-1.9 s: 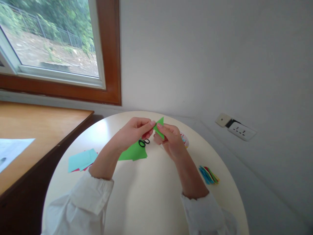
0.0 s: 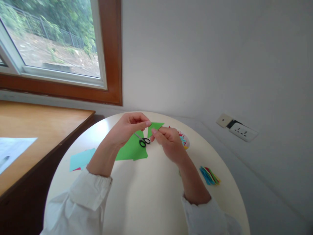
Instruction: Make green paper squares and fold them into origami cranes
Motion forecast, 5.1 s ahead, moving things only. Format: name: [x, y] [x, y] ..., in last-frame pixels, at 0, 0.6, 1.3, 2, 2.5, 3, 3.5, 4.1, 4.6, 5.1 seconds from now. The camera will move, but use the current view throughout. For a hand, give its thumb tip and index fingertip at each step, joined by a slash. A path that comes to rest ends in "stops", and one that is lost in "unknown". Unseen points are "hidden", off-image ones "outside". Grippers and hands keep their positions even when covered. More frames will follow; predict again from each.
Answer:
small folded green paper: [154, 128] [154, 128] [148, 124] [152, 119] [153, 118] [156, 122] stops
left hand: [153, 124]/[149, 127] [154, 124]/[151, 128] [154, 118]/[149, 121] [151, 116]/[150, 114] [151, 116]/[149, 116] [156, 119]/[154, 122] [156, 119]/[154, 121] [155, 116]/[153, 120] [155, 117]/[153, 120] [157, 123]/[156, 124]
right hand: [151, 129]/[152, 143] [158, 123]/[160, 133] [152, 127]/[148, 137] [157, 122]/[153, 133] [155, 126]/[159, 115] [155, 124]/[155, 119] [155, 123]/[155, 119] [154, 124]/[155, 119] [156, 123]/[156, 118] [159, 124]/[158, 119]

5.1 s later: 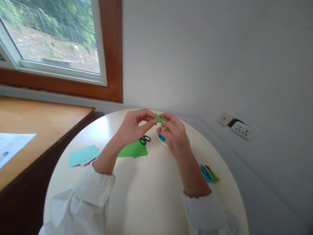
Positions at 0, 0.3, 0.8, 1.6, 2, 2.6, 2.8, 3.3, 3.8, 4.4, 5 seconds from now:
small folded green paper: [159, 119] [159, 119] [161, 118] [162, 118] [163, 119] [166, 118] stops
right hand: [161, 122]/[160, 117] [160, 121]/[159, 117] [162, 120]/[160, 117] [160, 121]/[161, 117] [161, 120]/[162, 118] [164, 118]/[165, 118] [164, 117]/[164, 118] [166, 117]/[166, 118] stops

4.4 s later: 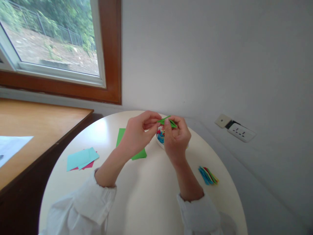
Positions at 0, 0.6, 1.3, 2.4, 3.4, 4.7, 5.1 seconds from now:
small folded green paper: [167, 121] [167, 122] [166, 123] [165, 123] [158, 120] [155, 119] [152, 123]
left hand: [159, 125]/[161, 121] [159, 124]/[162, 122] [157, 126]/[161, 122] [159, 124]/[159, 121] [156, 122]/[158, 121] [151, 122]/[155, 123] [154, 123]/[155, 125]
right hand: [167, 120]/[166, 121] [167, 119]/[165, 120] [166, 120]/[165, 121] [162, 121]/[161, 121] [162, 123]/[158, 120] [159, 124]/[158, 121] [159, 124]/[157, 122]

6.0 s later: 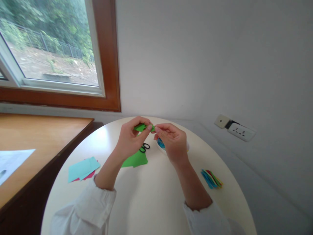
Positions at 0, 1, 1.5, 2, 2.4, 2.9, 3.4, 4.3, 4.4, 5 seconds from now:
small folded green paper: [146, 128] [146, 129] [146, 129] [145, 128] [145, 128] [145, 128] [152, 125] [156, 124] [157, 124] [162, 123]
right hand: [154, 128]/[155, 128] [155, 129]/[158, 131] [154, 128]/[158, 130] [156, 125]/[159, 125] [156, 127]/[160, 125] [155, 128]/[159, 125] [159, 127]/[162, 125] [161, 127]/[161, 125] stops

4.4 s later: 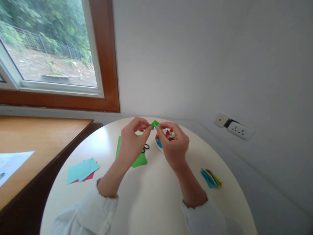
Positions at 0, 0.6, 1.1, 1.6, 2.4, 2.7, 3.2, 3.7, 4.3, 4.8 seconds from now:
small folded green paper: [155, 124] [160, 123] [160, 123] [155, 124] [154, 127] [153, 128] [152, 132] [153, 130] [154, 127] [154, 127]
left hand: [152, 127]/[148, 127] [155, 128]/[153, 128] [155, 128]/[152, 126] [148, 128]/[148, 121] [153, 128]/[154, 127] [151, 128]/[152, 129] [154, 133]/[151, 130] [156, 131]/[153, 134] [157, 128]/[152, 131] [157, 126]/[151, 132]
right hand: [159, 126]/[158, 125] [160, 125]/[159, 127] [162, 126]/[158, 126] [160, 124]/[158, 121] [156, 127]/[155, 127] [157, 128]/[156, 129] [155, 132]/[155, 135] [156, 132]/[155, 136] [155, 129]/[155, 130] [156, 127]/[158, 129]

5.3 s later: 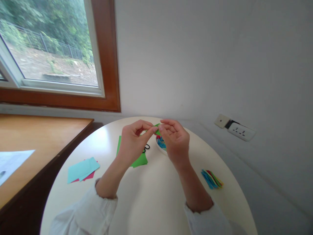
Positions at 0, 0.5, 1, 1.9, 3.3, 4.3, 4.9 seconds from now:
left hand: [159, 128]/[155, 134] [158, 128]/[157, 130] [159, 128]/[157, 131] [157, 126]/[156, 127] [153, 122]/[150, 124] [159, 126]/[154, 132] [161, 126]/[149, 139]
right hand: [158, 126]/[160, 125] [161, 125]/[160, 126] [164, 124]/[162, 126] [159, 125]/[159, 125] [160, 126]/[161, 121] [156, 126]/[157, 139] [156, 125]/[157, 142]

